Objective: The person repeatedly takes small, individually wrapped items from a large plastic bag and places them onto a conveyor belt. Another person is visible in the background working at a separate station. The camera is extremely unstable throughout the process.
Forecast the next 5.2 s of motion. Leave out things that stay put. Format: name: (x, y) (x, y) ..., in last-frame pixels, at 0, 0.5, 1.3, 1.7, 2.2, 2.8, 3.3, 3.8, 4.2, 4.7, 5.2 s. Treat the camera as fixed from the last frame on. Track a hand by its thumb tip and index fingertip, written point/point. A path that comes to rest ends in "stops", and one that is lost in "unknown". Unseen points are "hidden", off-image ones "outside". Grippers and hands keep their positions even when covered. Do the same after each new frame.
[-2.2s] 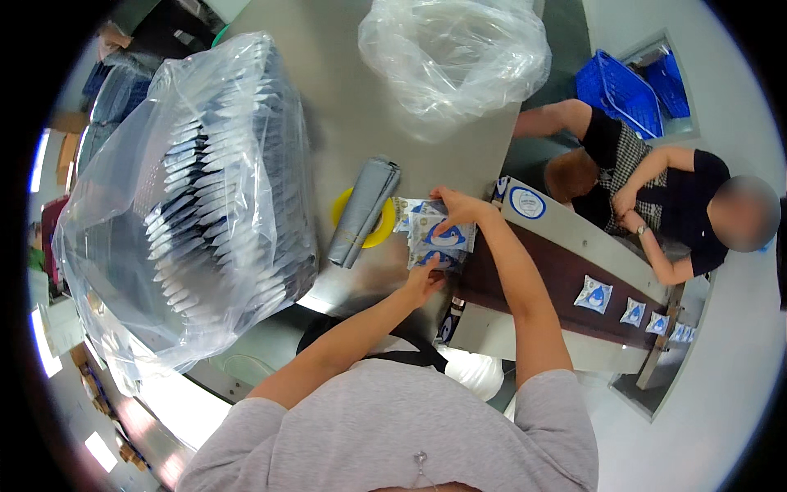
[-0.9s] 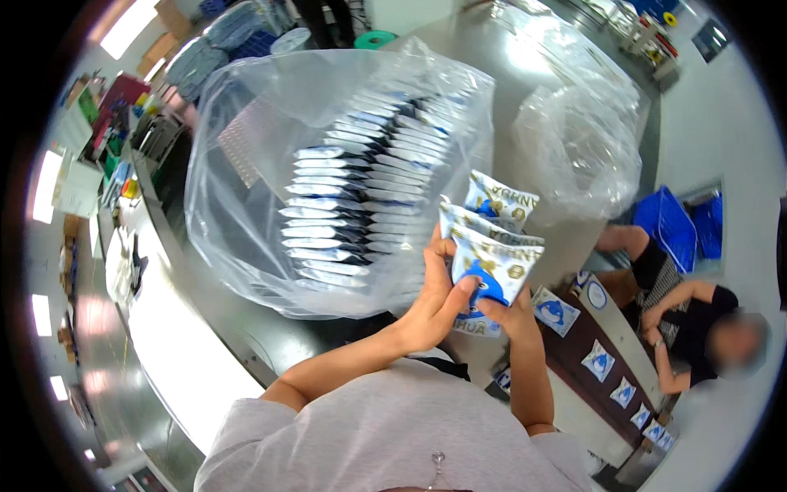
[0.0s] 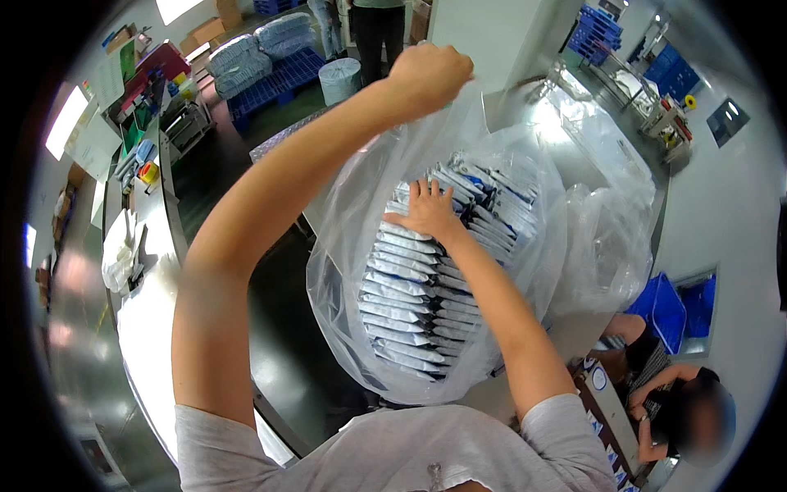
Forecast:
large clear plastic bag of packets: (433, 252) (404, 236) (404, 236) (404, 236) (404, 236) (404, 236) (404, 236) (429, 244) (433, 238) (393, 221) (393, 221)
bunch of blue-and-white packets: hidden (542, 373) (542, 373) (548, 375) (516, 386) (483, 408) (572, 348) (477, 172) (443, 173) hidden hidden
left hand: (462, 78)/(448, 77) (234, 183)/(237, 166) (463, 397)/(459, 392) (525, 385)/(513, 395) (521, 400)/(519, 386) (438, 416)/(444, 403) (281, 85)/(289, 67) (457, 80)/(462, 78) (474, 79)/(481, 66) (287, 262)/(289, 262) (383, 374)/(376, 377)
right hand: (384, 223)/(416, 192) (465, 320)/(478, 301) (590, 441)/(598, 429) (557, 392)/(560, 370) (513, 406)/(531, 378) (481, 426)/(507, 404) (550, 388)/(558, 346) (468, 197)/(490, 159) (415, 188)/(446, 158) (518, 386)/(518, 387) (532, 406)/(532, 403)

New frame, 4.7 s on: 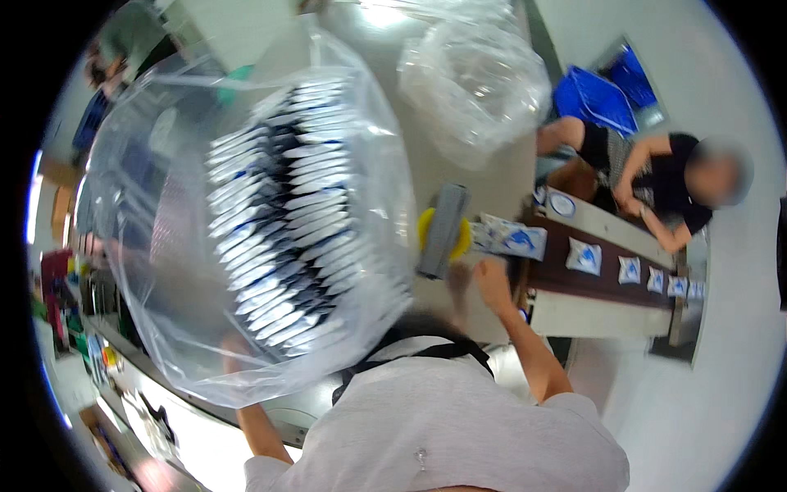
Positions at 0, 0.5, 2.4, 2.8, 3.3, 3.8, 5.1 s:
large clear plastic bag of packets: (252, 224) (252, 224) (297, 193) (292, 197) (288, 202) (259, 212) (259, 212)
bunch of blue-and-white packets: (510, 237) (510, 237) (275, 104) (270, 109) (270, 103) hidden hidden
left hand: (221, 315)/(225, 313) (363, 339)/(362, 344) (212, 35)/(211, 33) (216, 45)/(219, 41) (221, 48)/(227, 40) (354, 398)/(371, 366) (490, 254)/(492, 253)
right hand: (481, 272)/(483, 272) (514, 279)/(512, 276) (289, 133)/(292, 80) (279, 124)/(267, 95) (288, 85)/(304, 83) (464, 285)/(465, 289) (499, 265)/(490, 231)

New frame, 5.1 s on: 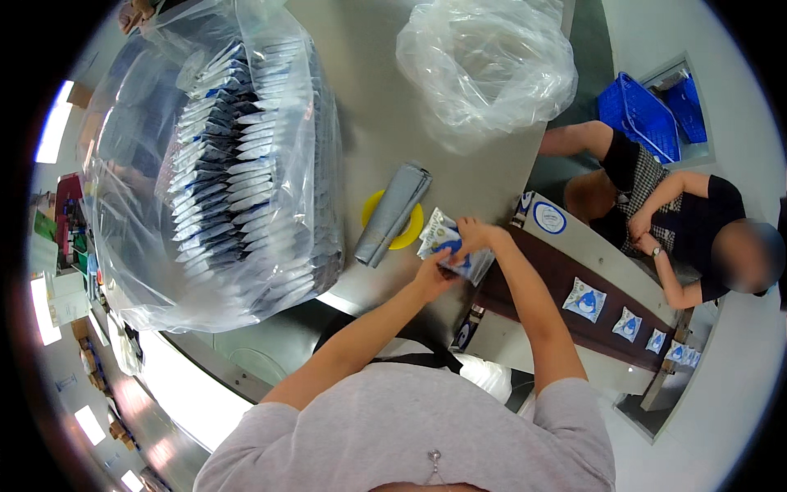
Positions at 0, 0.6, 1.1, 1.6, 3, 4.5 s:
large clear plastic bag of packets: (215, 170) (215, 170) (233, 172) (224, 187) (218, 191) (218, 191)
bunch of blue-and-white packets: (453, 246) (416, 298) (217, 202) (248, 269) hidden hidden
bunch of blue-and-white packets: hidden hidden hidden hidden (456, 234) (418, 291)
left hand: (447, 249)/(453, 249) (343, 347)/(350, 303) (321, 304)/(313, 294) (312, 331)/(311, 322) (309, 327)/(309, 324) (379, 325)/(379, 314)
right hand: (456, 265)/(459, 223) (420, 318)/(444, 279) (233, 213)/(246, 170) (285, 283)/(253, 257) (604, 294)/(602, 277) (414, 313)/(425, 275)

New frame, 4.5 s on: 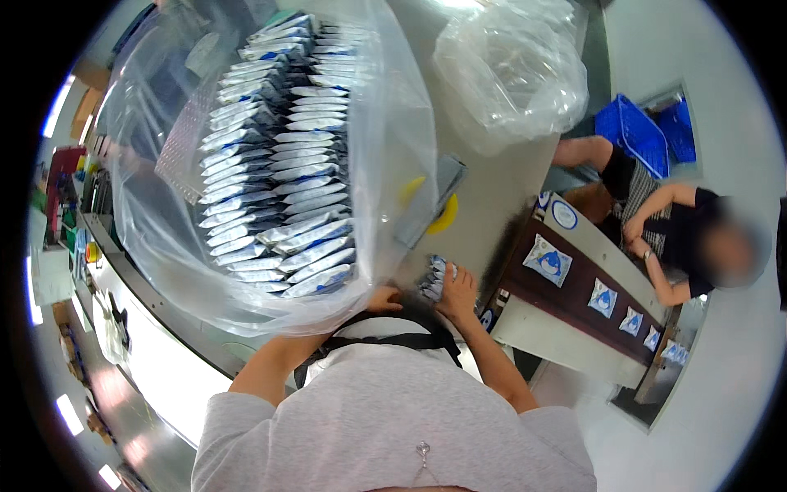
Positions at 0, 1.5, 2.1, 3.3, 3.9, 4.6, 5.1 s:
bunch of blue-and-white packets: hidden (476, 225) (476, 225) (456, 260) (516, 254) (289, 152) (294, 145)
left hand: (400, 312)/(398, 302) (369, 299)/(373, 281) (363, 306)/(374, 294) (457, 263)/(456, 267) (486, 323)/(483, 245) (373, 318)/(380, 293) (388, 299)/(389, 272)
right hand: (438, 299)/(453, 262) (425, 297)/(432, 293) (589, 258)/(587, 246) (458, 274)/(468, 246) (490, 295)/(508, 252) (290, 171)/(292, 121) (338, 100)/(329, 95)

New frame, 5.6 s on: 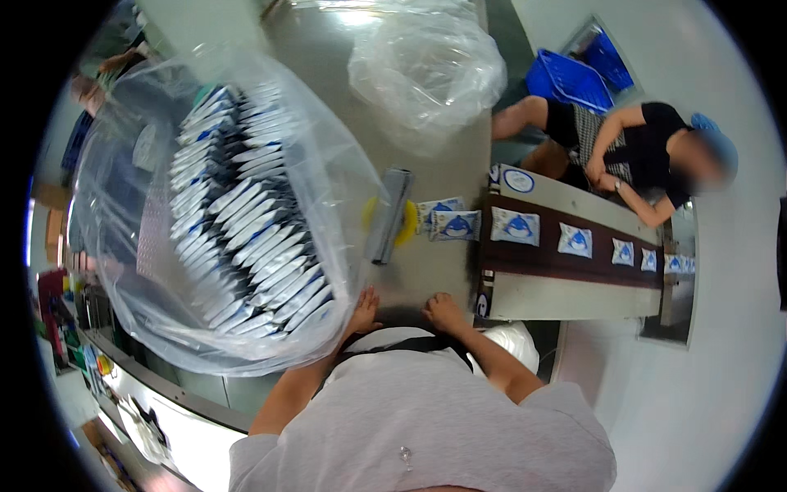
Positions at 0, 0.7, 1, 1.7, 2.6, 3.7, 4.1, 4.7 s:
bunch of blue-and-white packets: (449, 221) (449, 221) (461, 229) (443, 249) (240, 130) hidden hidden hidden
left hand: (381, 327)/(375, 298) (409, 306)/(408, 286) (451, 259)/(451, 267) (431, 254)/(427, 248) (378, 311)/(377, 297) (352, 327)/(350, 312) (355, 317)/(359, 306) (401, 314)/(392, 296)
right hand: (423, 308)/(430, 305) (585, 249)/(585, 233) (521, 223)/(515, 210) (448, 259)/(446, 233) (244, 153)/(227, 96) (417, 173)/(409, 174) (419, 304)/(422, 301) (575, 252)/(575, 233)

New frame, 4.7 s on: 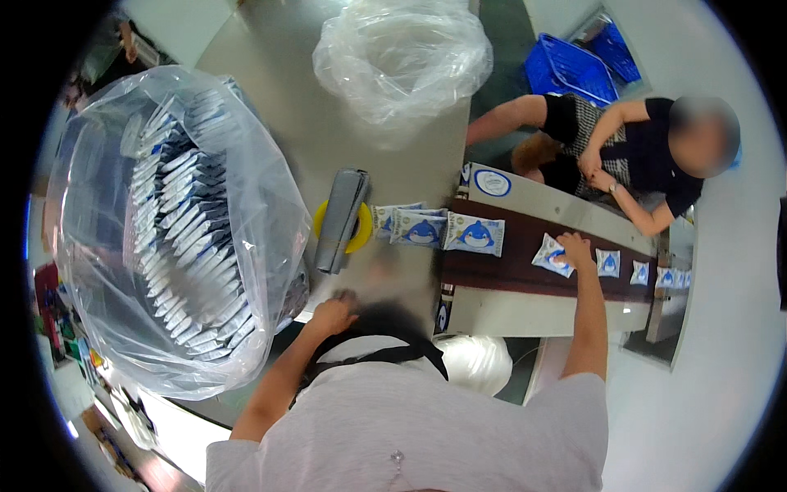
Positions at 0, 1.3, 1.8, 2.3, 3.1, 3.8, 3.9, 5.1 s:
bunch of blue-and-white packets: (413, 226) (365, 298) (326, 136) (204, 136) hidden hidden hidden hidden
bunch of blue-and-white packets: hidden hidden hidden hidden (413, 224) (413, 224) (413, 224) (386, 295)
left hand: (359, 322)/(353, 302) (363, 329)/(363, 314) (335, 324)/(333, 310) (339, 312)/(338, 294) (331, 321)/(336, 300) (336, 311)/(340, 294) (336, 311)/(339, 294) (388, 324)/(371, 271)
right hand: (558, 262)/(559, 241) (389, 319)/(392, 279) (345, 194)/(348, 148) (210, 143)/(213, 102) (373, 135)/(374, 141) (512, 238)/(507, 230) (530, 235)/(525, 225) (382, 314)/(388, 280)

